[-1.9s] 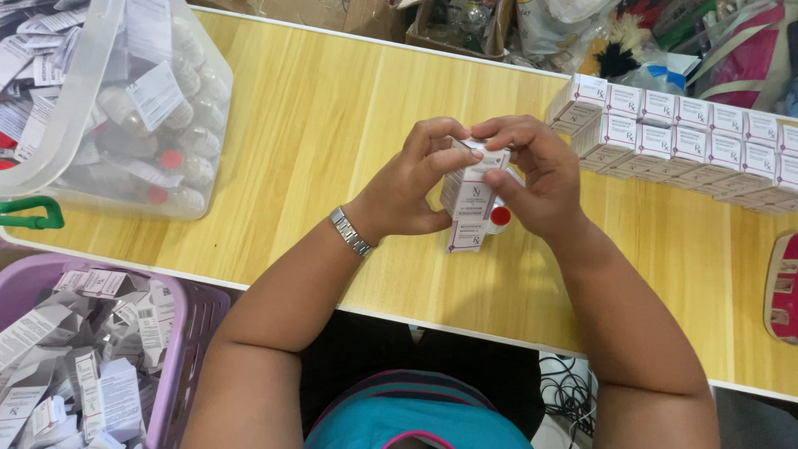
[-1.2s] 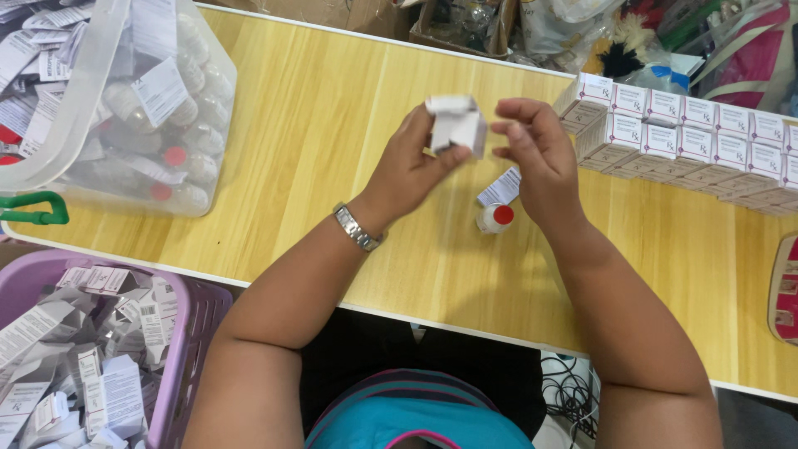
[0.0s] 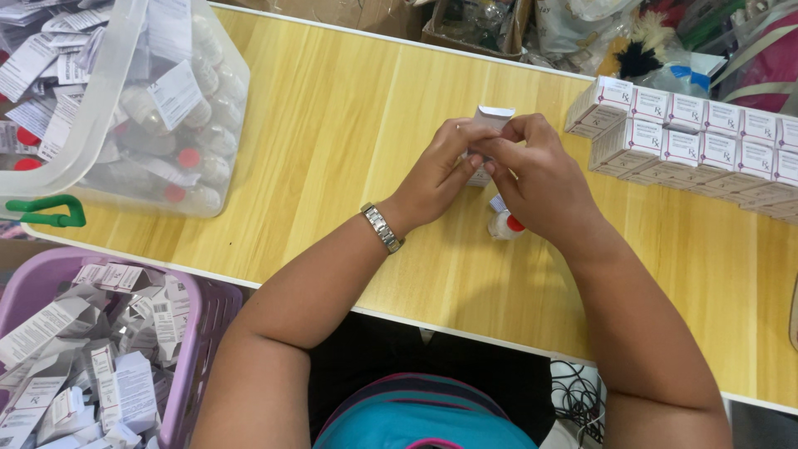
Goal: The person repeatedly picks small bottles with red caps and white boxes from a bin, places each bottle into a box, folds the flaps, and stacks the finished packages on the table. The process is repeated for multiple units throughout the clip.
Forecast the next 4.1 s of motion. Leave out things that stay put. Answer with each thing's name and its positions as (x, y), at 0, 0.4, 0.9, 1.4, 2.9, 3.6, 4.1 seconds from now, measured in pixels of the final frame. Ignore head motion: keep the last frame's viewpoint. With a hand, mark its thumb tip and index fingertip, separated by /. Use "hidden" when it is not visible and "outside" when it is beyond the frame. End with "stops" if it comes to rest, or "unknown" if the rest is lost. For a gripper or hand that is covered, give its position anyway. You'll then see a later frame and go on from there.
white medicine carton: (486, 150) (479, 136) (475, 134) (468, 135) (465, 132) (468, 132) (467, 139)
small red-capped bottle: (506, 224) (506, 224) (506, 224) (506, 224) (480, 208) (473, 228) (496, 201)
folded paper leaflet: (497, 203) (497, 203) (497, 203) (510, 197) (468, 204) hidden hidden
left hand: (479, 160)/(495, 128) (472, 150)/(466, 97) (473, 162)/(465, 106) (472, 167)/(463, 90) (468, 174)/(446, 86) (472, 169)/(465, 90) (469, 168)/(459, 101)
right hand: (486, 164)/(475, 140) (497, 158)/(507, 118) (519, 152)/(507, 117) (525, 215)/(496, 184) (500, 221)/(464, 202) (482, 246)/(458, 221) (501, 213)/(475, 188)

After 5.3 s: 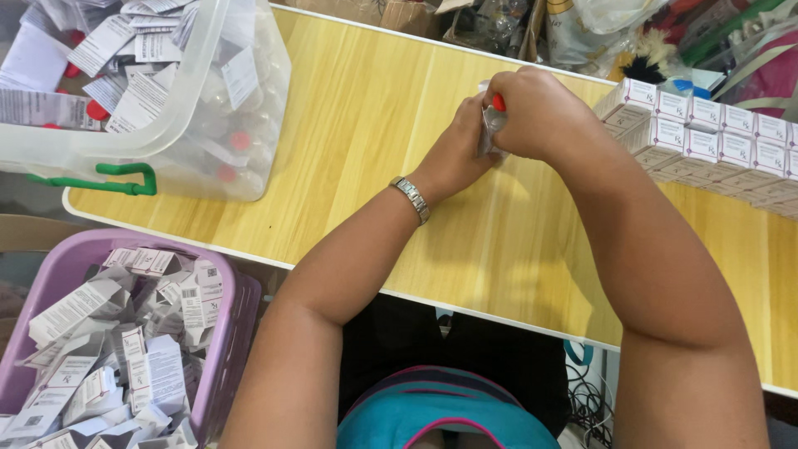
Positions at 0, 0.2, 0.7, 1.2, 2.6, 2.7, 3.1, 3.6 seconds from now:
white medicine carton: (487, 135) (488, 138) (502, 132) (505, 132) (503, 138) (503, 141) (500, 134) (583, 134)
small red-capped bottle: (495, 112) (501, 118) (515, 117) (508, 132) hidden hidden hidden hidden
left hand: (500, 157)/(493, 92) (499, 161)/(499, 90) (502, 157)/(496, 106) (503, 160)/(497, 107) (501, 161)/(501, 111) (501, 160)/(504, 113) (506, 150)/(508, 117) (598, 151)/(610, 120)
right hand: (501, 131)/(501, 105) (501, 137)/(500, 103) (506, 148)/(515, 99) (510, 158)/(524, 113) (517, 148)/(513, 132) (512, 158)/(512, 137) (589, 121)/(611, 96) (680, 140)/(678, 107)

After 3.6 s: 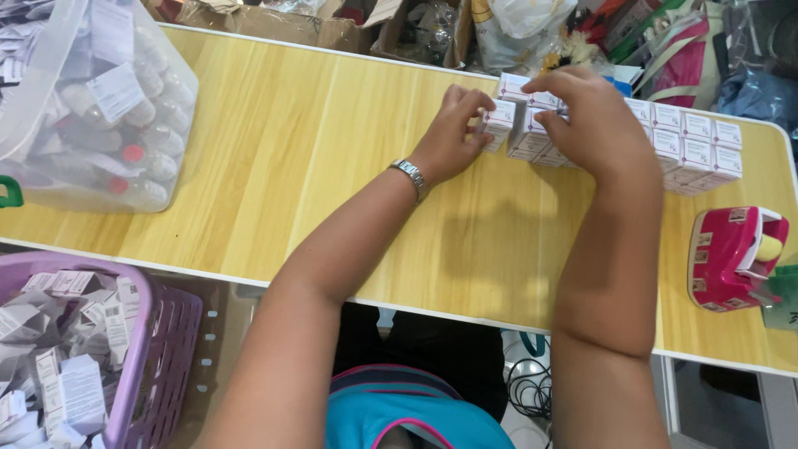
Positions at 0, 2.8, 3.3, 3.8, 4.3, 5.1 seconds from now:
white medicine carton: (495, 126) (512, 106) stops
folded paper leaflet: hidden outside (334, 205) stops
left hand: (488, 137)/(491, 109) (212, 4)/(214, 0) (252, 179)/(250, 171) (83, 324)/(69, 299) (71, 289)/(80, 276) (12, 337)/outside
right hand: (538, 120)/(530, 90) (297, 143)/(292, 138) (324, 116)/(322, 104) (190, 321)/(172, 318) (255, 328)/(242, 322) (285, 287)/(277, 284)

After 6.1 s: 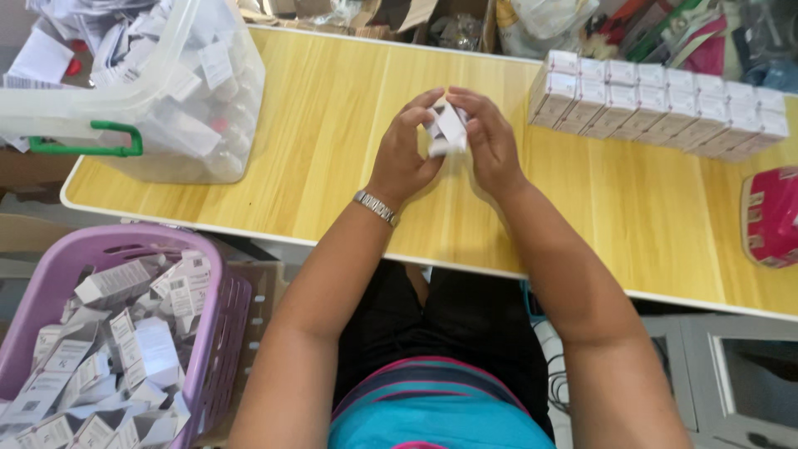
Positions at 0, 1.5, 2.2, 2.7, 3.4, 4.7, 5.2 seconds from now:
folded paper leaflet: hidden hidden hidden hidden (500, 148) (465, 146) (465, 146)
white medicine carton: (446, 127) (454, 97) (464, 99) (447, 93) (457, 123) (422, 118) (422, 118)
left hand: (450, 140)/(433, 115) (447, 126)/(441, 124) (453, 130)/(449, 134) (450, 128)/(417, 63) (481, 155)/(445, 86) unknown
right hand: (468, 121)/(455, 99) (466, 130)/(470, 122) (468, 137)/(471, 114) (453, 140)/(455, 128) (488, 165)/(500, 137) (486, 122)/(483, 118) (456, 128)/(453, 119)

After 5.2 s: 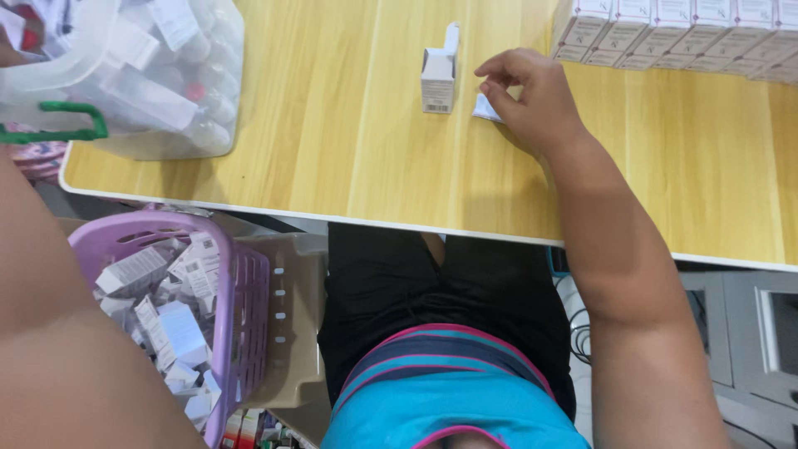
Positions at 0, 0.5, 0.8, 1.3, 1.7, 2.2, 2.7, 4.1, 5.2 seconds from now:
folded paper leaflet: (486, 107) (486, 107) (486, 107) (486, 107) (486, 107) (486, 107) (531, 88) (483, 66) (477, 85)
white medicine carton: (438, 82) (438, 82) (468, 70) (476, 96) (477, 100) stops
small red-capped bottle: hidden outside (443, 3) (432, 59) (452, 97) (447, 88) (431, 60) (460, 59) (493, 70)
right hand: (486, 83)/(483, 72) (464, 103)/(522, 23) (447, 103)/(471, 33) (452, 122)/(490, 78) (448, 129)/(490, 82) (498, 86)/(510, 45) (529, 91)/(544, 74) (467, 114)/(471, 62) (487, 99)/(524, 50)

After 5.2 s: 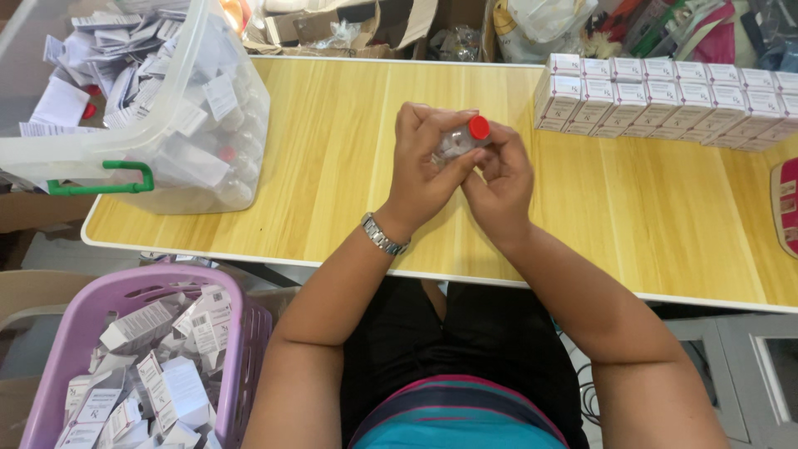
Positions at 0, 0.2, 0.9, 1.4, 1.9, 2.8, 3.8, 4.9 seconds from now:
folded paper leaflet: (449, 150) (453, 130) (496, 118) (396, 220) (466, 136) (451, 150) hidden hidden
small red-capped bottle: (461, 137) (469, 122) (514, 116) (405, 212) (481, 133) (454, 140) (459, 146) hidden
left hand: (479, 153)/(467, 109) (474, 152)/(449, 97) (476, 165)/(462, 133) (449, 173)/(438, 105) (455, 186)/(448, 128) (459, 183)/(435, 135) (457, 181)/(437, 132) (452, 176)/(431, 131)
right hand: (460, 160)/(485, 121) (469, 151)/(494, 112) (504, 129)/(528, 89) (408, 232)/(393, 189) (475, 150)/(483, 116) (446, 157)/(459, 125) (436, 160)/(467, 144) (462, 158)/(447, 145)

